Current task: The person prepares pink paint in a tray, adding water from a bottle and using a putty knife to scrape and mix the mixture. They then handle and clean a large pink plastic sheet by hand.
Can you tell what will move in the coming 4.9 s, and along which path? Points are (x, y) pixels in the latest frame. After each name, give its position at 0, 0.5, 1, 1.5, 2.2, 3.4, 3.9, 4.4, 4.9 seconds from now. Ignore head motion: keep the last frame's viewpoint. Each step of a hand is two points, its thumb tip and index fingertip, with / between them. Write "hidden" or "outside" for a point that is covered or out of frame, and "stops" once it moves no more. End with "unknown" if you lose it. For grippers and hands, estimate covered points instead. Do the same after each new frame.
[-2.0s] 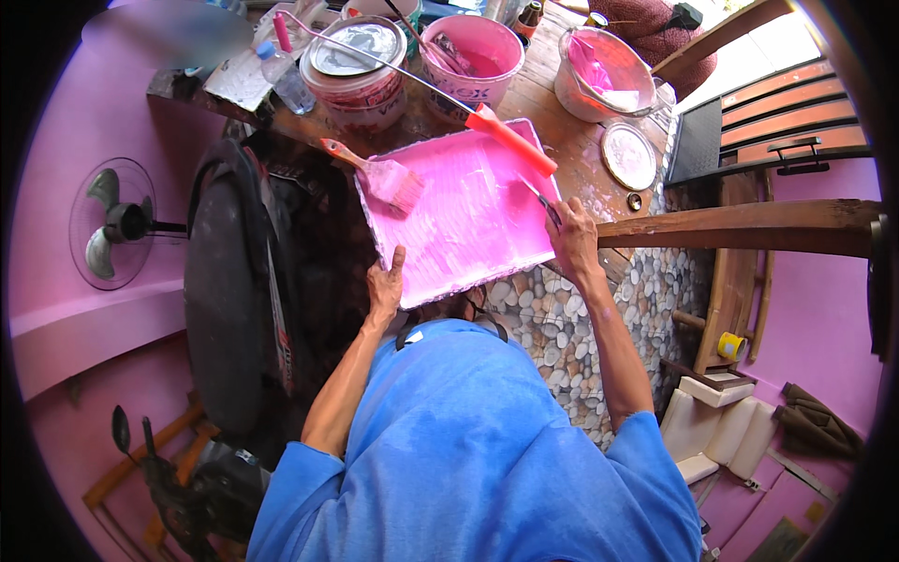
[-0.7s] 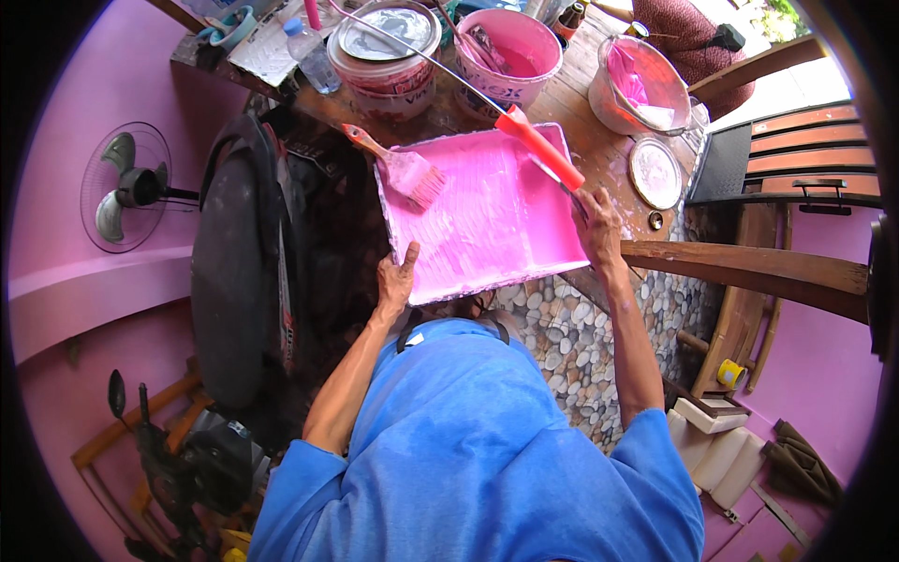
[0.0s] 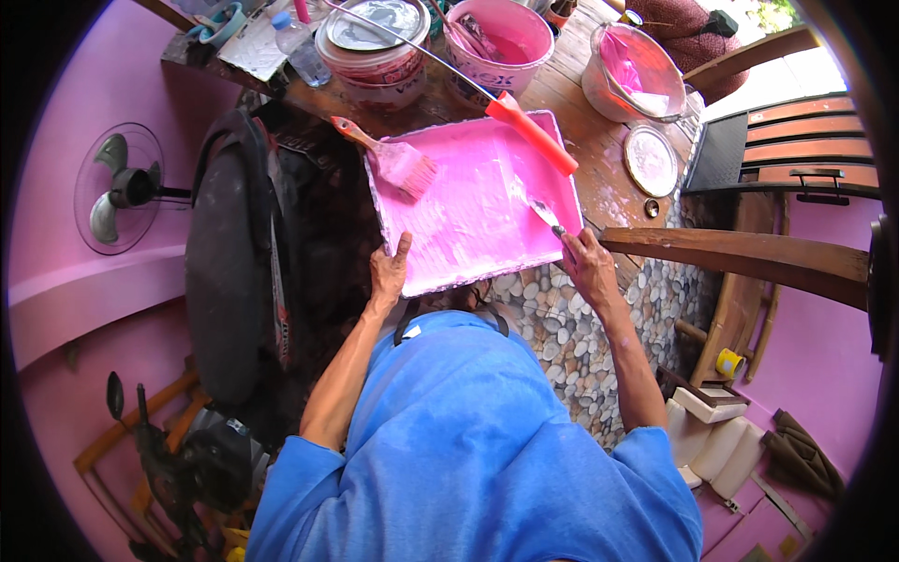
metal putty knife with black handle: (551, 221) (573, 238) (560, 268) (565, 266) (568, 258) (570, 256) (574, 250) (569, 233) (561, 251)
left hand: (410, 235)/(403, 257) (406, 232)/(398, 258) (393, 220)/(383, 247) (392, 218)/(382, 244) (390, 218)/(382, 244) (390, 216)/(383, 243) (391, 215)/(387, 232) (380, 214)/(378, 233) (380, 208)/(376, 226)
right hand: (565, 250)/(565, 237) (581, 255)/(586, 247) (573, 279)/(576, 276) (574, 276)/(578, 272) (582, 269)/(585, 270) (581, 262)/(585, 262) (586, 260)/(593, 257) (587, 247)/(590, 247) (578, 261)/(582, 261)

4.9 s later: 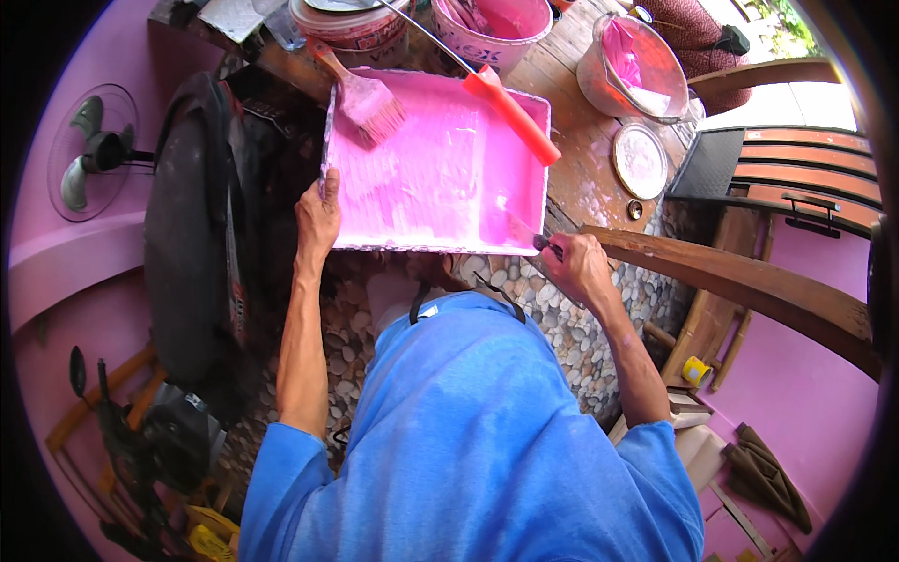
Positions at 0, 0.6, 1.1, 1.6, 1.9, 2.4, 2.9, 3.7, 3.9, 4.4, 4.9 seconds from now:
metal putty knife with black handle: (532, 236) (535, 233) (540, 200) (532, 196) (533, 190) (533, 149) (529, 138) (523, 160) (527, 197) (533, 244) (536, 196)
right hand: (551, 249)/(556, 250) (552, 243)/(557, 239) (557, 216)/(563, 216) (553, 213)/(557, 212) (551, 205)/(555, 200) (558, 174)/(557, 164) (559, 160)/(557, 150) (554, 188)/(548, 176) (554, 221)/(543, 203) (563, 259)/(561, 249) (560, 192)/(558, 185)

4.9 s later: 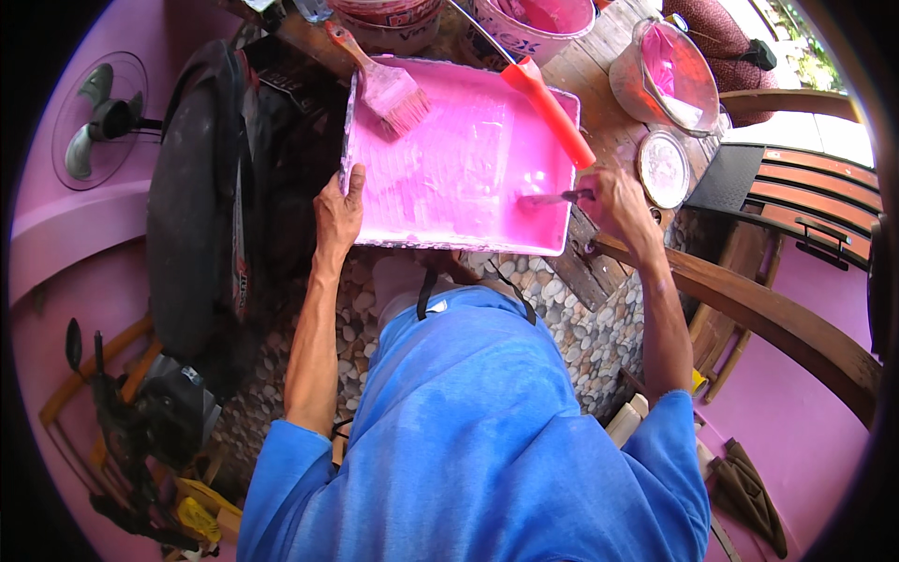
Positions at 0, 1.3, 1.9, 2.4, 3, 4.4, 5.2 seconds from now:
metal putty knife with black handle: (559, 198) (555, 145) (554, 139) (549, 139) (531, 214) (487, 223) (494, 214)
right hand: (584, 197)/(582, 189) (575, 169)/(578, 157) (581, 169)/(582, 157) (566, 162)/(567, 149) (546, 257)/(550, 238) (492, 271)/(498, 257) (492, 258)/(499, 248)

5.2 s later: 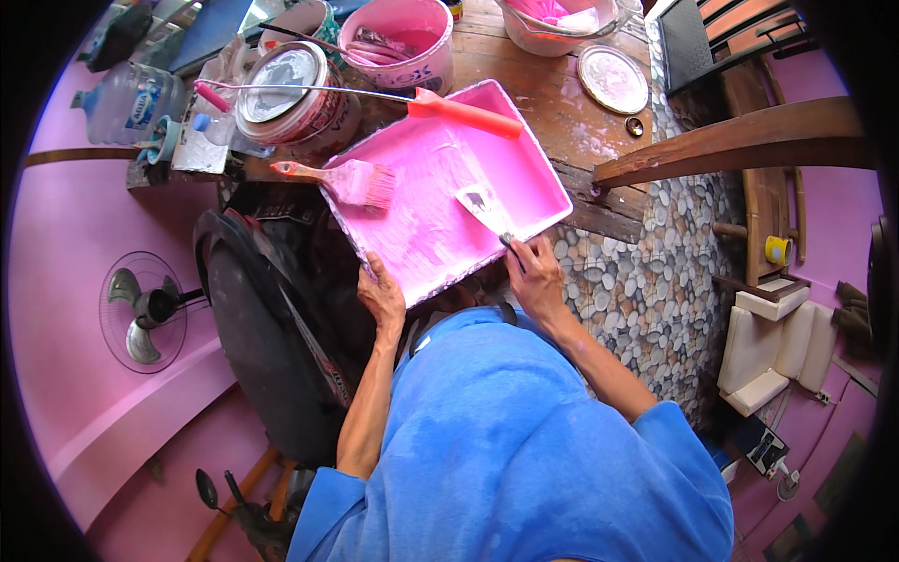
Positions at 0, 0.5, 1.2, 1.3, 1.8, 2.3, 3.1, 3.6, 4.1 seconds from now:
metal putty knife with black handle: (493, 221) (476, 195) (502, 214) (491, 181) (459, 178) (475, 144) (502, 226) (557, 198) (536, 221)
right hand: (512, 255)/(513, 245) (495, 227)/(494, 217) (522, 242)/(525, 230) (510, 206)/(513, 194) (482, 205)/(483, 192) (495, 168)/(492, 162) (538, 224)/(524, 223) (594, 203)/(585, 192) (567, 240)/(569, 228)

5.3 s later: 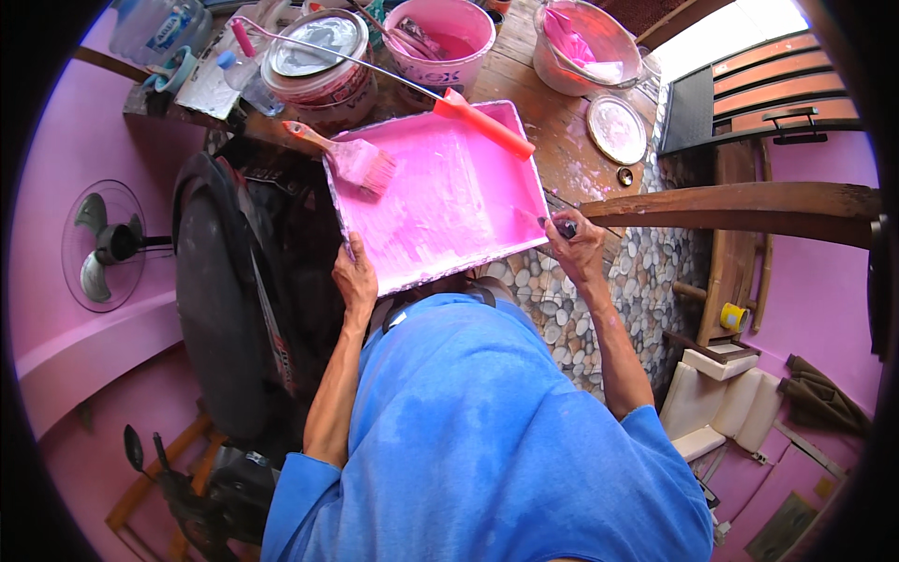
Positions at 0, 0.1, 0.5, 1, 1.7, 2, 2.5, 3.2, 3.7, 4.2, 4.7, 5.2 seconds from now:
metal putty knife with black handle: (542, 222) (535, 224) (536, 223) (540, 216) (536, 211) (534, 213) (551, 216) (530, 201) (528, 172) (517, 166) (516, 145) (531, 139)
right hand: (549, 222)/(557, 220) (544, 224)/(554, 222) (546, 220)/(554, 221) (549, 214)/(558, 215) (547, 209)/(555, 213) (546, 207)/(554, 209) (554, 214)/(562, 215) (535, 195)/(546, 195) (535, 171)/(542, 172) (529, 163)/(535, 158) (530, 156)/(534, 145) (527, 142)/(527, 132)

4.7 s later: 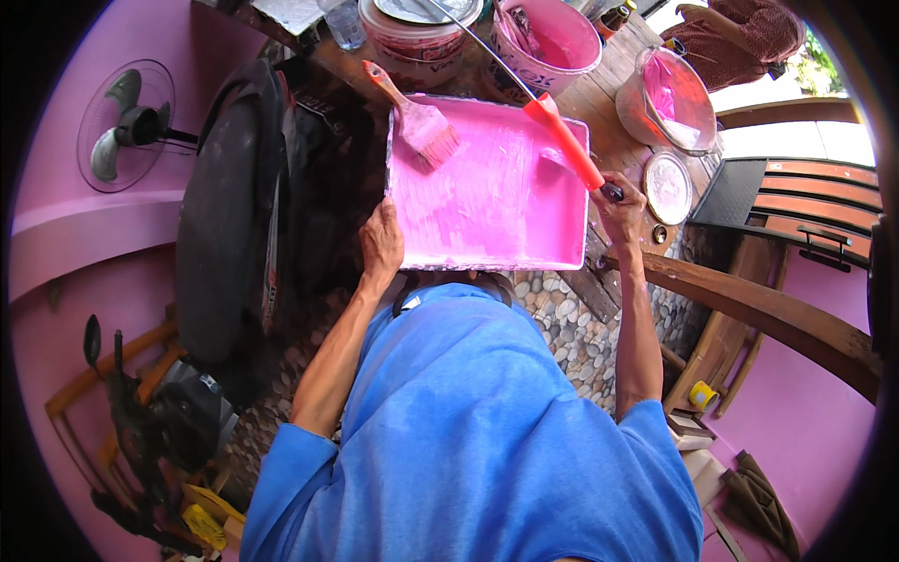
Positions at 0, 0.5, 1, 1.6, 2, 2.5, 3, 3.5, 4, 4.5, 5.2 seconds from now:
metal putty knife with black handle: (579, 170) (594, 170) (595, 168) (570, 227) (582, 234) (595, 183) (554, 237) (571, 236) (567, 242) (572, 238) (576, 259)
left hand: (388, 201)/(393, 204) (389, 201)/(394, 205) (392, 200)/(396, 206) (390, 199)/(394, 204) (390, 200)/(394, 207) (389, 200)/(393, 207) (390, 199)/(392, 209) (389, 195)/(389, 200) (386, 194)/(386, 203) (385, 193)/(386, 200) (397, 183)/(398, 192)
right hand: (588, 186)/(596, 177) (589, 171)/(593, 161) (592, 170)/(596, 162) (585, 241)/(589, 234) (596, 239)/(600, 236) (592, 186)/(600, 183) (564, 253)/(573, 249) (572, 249)/(580, 246) (573, 251)/(580, 249) (576, 249)/(583, 249) (584, 267)/(588, 270)

